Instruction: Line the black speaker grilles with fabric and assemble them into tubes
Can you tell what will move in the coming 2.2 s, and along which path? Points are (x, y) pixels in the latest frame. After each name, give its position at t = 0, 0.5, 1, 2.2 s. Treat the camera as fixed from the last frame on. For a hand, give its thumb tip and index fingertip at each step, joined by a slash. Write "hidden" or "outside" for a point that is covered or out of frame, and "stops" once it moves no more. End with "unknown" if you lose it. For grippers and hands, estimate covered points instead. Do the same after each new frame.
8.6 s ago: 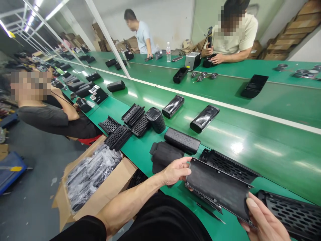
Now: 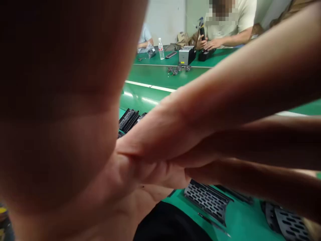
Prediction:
black fabric sheet: hidden hidden (167, 168) (194, 206)

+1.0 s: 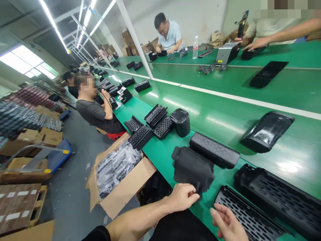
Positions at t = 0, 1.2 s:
black fabric sheet: (193, 170) (229, 222)
left hand: (199, 197)/(193, 200) (223, 220)/(223, 206)

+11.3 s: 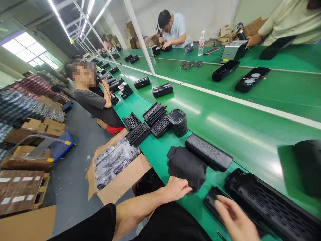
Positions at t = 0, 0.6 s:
black perforated speaker grille: (227, 211) (231, 217)
left hand: (192, 189)/(187, 191) (210, 197)/(210, 190)
right hand: (210, 198)/(213, 192) (254, 231)/(261, 239)

